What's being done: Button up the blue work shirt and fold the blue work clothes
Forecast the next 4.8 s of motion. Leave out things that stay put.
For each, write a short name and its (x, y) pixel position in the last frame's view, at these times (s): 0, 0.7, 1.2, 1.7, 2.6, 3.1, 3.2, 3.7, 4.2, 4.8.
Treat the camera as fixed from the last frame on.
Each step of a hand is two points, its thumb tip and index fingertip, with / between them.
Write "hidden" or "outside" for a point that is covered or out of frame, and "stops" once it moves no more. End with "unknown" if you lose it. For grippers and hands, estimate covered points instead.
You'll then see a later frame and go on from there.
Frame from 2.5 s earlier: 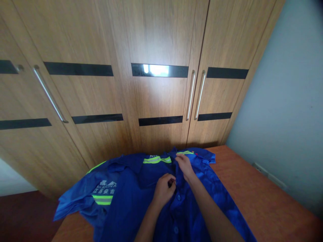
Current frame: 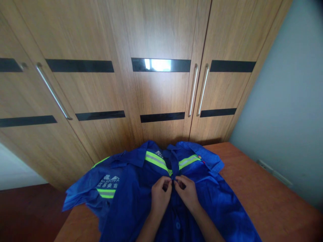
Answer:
left hand: (170, 182)/(173, 184) (170, 184)/(174, 185) (169, 183)/(173, 183) (170, 182)/(174, 182) (172, 180)/(171, 181) (172, 180)/(171, 180) (172, 180)/(172, 180) (174, 185)/(181, 181) (174, 182)/(174, 180) (173, 186)/(178, 182)
right hand: (176, 182)/(173, 183) (176, 183)/(173, 182) (176, 184)/(173, 182) (175, 187)/(170, 179) (176, 180)/(172, 181) (175, 179)/(175, 183) (176, 179)/(175, 183) (177, 165)/(172, 163) (180, 159)/(180, 165) (182, 164)/(180, 168)

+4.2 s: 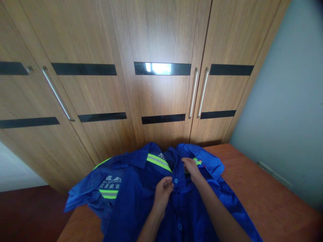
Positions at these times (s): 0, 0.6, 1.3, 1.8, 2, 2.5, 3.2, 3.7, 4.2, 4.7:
blue work shirt with reflective stripes: (179, 198) (180, 198) (179, 195) stops
left hand: (175, 183)/(175, 181) (174, 187)/(179, 183) (174, 166)/(175, 164) (173, 154)/(173, 155) (176, 150)/(174, 151) (180, 157)/(182, 157) (168, 162)/(169, 165) (176, 158)/(176, 160) (176, 161)/(178, 162) (176, 163)/(179, 163)
right hand: (181, 160)/(181, 166) (183, 165)/(181, 169) (187, 162)/(186, 162) unknown

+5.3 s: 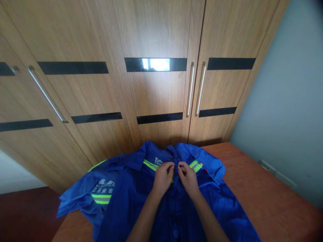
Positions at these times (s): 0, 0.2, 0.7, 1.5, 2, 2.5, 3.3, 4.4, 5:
blue work shirt with reflective stripes: (176, 198) (175, 199) (176, 199) (176, 198) (176, 197) (176, 200) (175, 200) (174, 205) (174, 204)
left hand: (174, 167)/(177, 167) (176, 169)/(176, 169) (173, 166)/(175, 168) (174, 173)/(177, 173) (173, 149)/(169, 147) (165, 159)/(162, 155) (137, 109)/(143, 108) (159, 142)/(158, 137) (155, 139)/(156, 129)
right hand: (178, 168)/(177, 167) (178, 169)/(176, 168) (177, 167)/(177, 168) (172, 154)/(173, 151) (180, 148)/(179, 142) (194, 159)/(191, 153) (205, 110)/(198, 108) (185, 136)/(185, 129) (197, 141)/(194, 133)

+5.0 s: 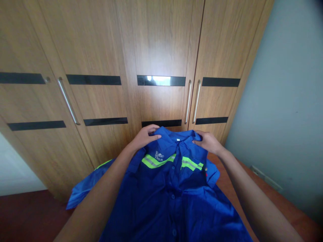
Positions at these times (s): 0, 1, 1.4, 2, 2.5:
blue work shirt with reflective stripes: (174, 190) (180, 180) (186, 175) (186, 193) (187, 198)
left hand: (160, 138)/(161, 131) (145, 121)/(144, 122) (147, 125)/(144, 126) (171, 169)/(170, 165) (168, 179)/(166, 170)
right hand: (193, 142)/(191, 136) (218, 122)/(217, 121) (207, 117)/(208, 115) (178, 161)/(176, 159) (174, 172)/(173, 166)

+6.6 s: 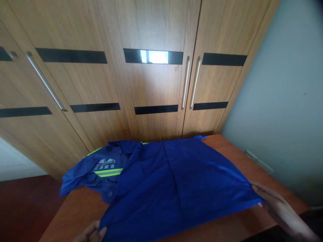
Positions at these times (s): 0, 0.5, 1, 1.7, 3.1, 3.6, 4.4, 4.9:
blue work shirt with reflective stripes: (177, 185) (177, 188) (178, 187) (181, 186) hidden hidden (174, 171) (177, 179)
right hand: (255, 191)/(246, 188) (213, 186)/(208, 178) (183, 215)/(177, 195) (186, 219)/(180, 198) unknown

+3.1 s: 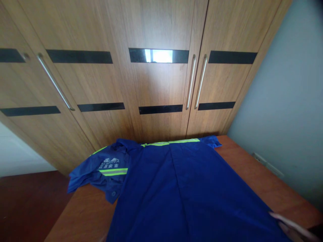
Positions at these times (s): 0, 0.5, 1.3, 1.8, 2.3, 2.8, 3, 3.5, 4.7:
blue work shirt with reflective stripes: hidden hidden (178, 172) (181, 180) (186, 187) (185, 185) (184, 185) (184, 183) (184, 183)

